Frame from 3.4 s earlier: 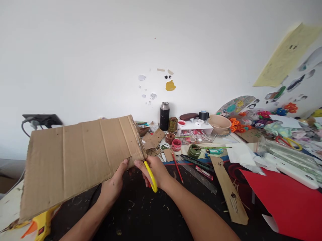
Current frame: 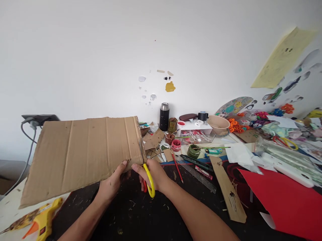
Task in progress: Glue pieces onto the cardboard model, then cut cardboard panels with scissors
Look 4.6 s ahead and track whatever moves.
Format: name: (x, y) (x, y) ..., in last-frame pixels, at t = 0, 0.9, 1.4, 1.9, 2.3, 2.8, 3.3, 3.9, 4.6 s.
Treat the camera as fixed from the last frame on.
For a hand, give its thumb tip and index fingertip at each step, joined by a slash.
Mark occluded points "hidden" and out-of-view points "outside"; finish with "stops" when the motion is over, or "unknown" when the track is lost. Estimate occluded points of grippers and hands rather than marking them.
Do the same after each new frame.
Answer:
large brown cardboard sheet: hidden (88, 154) (95, 150) (86, 156) (86, 157) (86, 157) (87, 157) (87, 159) (90, 153)
right hand: (129, 167)/(137, 175) (129, 164)/(138, 180) (127, 169)/(132, 177) (131, 166)/(139, 178) (131, 166)/(136, 178) (129, 168)/(134, 177) (128, 172)/(130, 172) (133, 165)/(140, 175) (133, 167)/(139, 174)

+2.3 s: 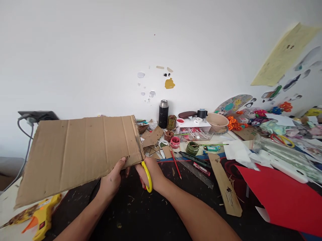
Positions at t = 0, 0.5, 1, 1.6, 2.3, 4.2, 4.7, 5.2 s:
large brown cardboard sheet: (85, 154) (84, 153) (85, 153) (85, 156) (88, 150) (60, 156) (104, 141) (126, 137)
scissors with yellow and red handles: (143, 164) (144, 164) (144, 164) (145, 163) (144, 165) (147, 160) (158, 150) (164, 148)
left hand: (123, 158)/(122, 173) (124, 158)/(123, 176) (125, 158)/(122, 177) (127, 158)/(125, 177) (126, 157)/(124, 173) (104, 150)/(105, 160) unknown
right hand: (130, 163)/(135, 174) (127, 165)/(133, 173) (127, 168)/(128, 169) (131, 162)/(139, 171) (131, 163)/(137, 171) (135, 154)/(139, 158) (153, 138)/(151, 150) (155, 139)/(155, 140)

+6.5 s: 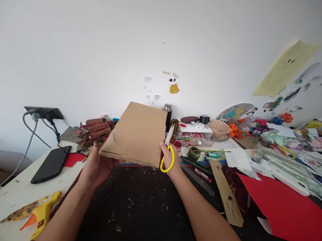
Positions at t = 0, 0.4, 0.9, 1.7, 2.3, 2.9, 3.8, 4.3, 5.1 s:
large brown cardboard sheet: (138, 134) (141, 134) (102, 121) (120, 118) (149, 124) (154, 129) (126, 118) (121, 119) (132, 126)
scissors with yellow and red handles: (168, 151) (162, 154) (145, 167) (144, 167) (147, 169) (144, 173) (142, 170) (139, 174) (137, 177)
left hand: (100, 137)/(116, 138) (123, 148)/(122, 149) (86, 142)/(85, 142) (97, 129)/(100, 133) (121, 138)/(122, 136) (122, 139)/(126, 136) (100, 135)/(102, 130) (92, 133)/(94, 130) (101, 133)/(106, 133)
right hand: (160, 141)/(158, 147) (154, 145)/(155, 154) (135, 163)/(133, 165) (139, 171)/(132, 164) (139, 160)/(132, 168) (137, 170)/(132, 174) (132, 168)/(129, 172) (126, 176)/(129, 177) (122, 182)/(127, 179)

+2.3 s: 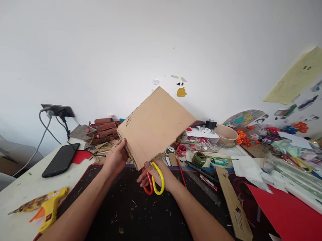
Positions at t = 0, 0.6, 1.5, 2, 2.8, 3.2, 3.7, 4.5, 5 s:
large brown cardboard sheet: (155, 126) (159, 132) (133, 119) (128, 120) (139, 128) (137, 126) (140, 127) stops
scissors with yellow and red handles: (152, 171) (149, 176) (147, 172) (144, 175) (142, 179) stops
left hand: (128, 138)/(129, 137) (129, 140)/(132, 137) (108, 135)/(110, 129) (101, 132)/(102, 129) (110, 132)/(114, 133) (106, 132)/(112, 133) (108, 132)/(114, 134) stops
right hand: (144, 162)/(137, 169) (143, 172)/(137, 175) (138, 169)/(134, 173) (131, 177)/(133, 178) (127, 183)/(132, 180) (125, 187)/(130, 182) (127, 186)/(130, 182) (128, 185)/(133, 186) (131, 182)/(136, 185)

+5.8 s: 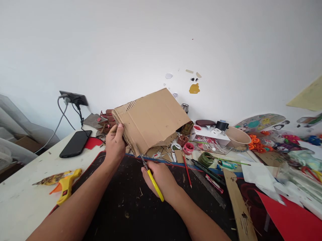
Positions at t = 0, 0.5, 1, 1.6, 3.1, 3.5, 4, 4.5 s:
right hand: (142, 170)/(145, 175) (138, 172)/(144, 174) (131, 188)/(139, 172) (131, 193)/(136, 166) (139, 171)/(145, 177) (141, 170)/(144, 176) (141, 171)/(144, 176) (134, 177)/(140, 174)

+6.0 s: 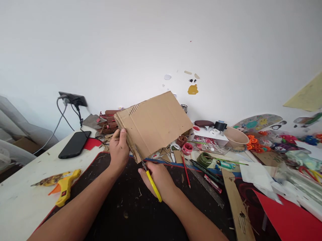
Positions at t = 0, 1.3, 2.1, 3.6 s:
right hand: (141, 171)/(144, 175) (127, 196)/(137, 175) (127, 187)/(138, 175) (138, 172)/(142, 178)

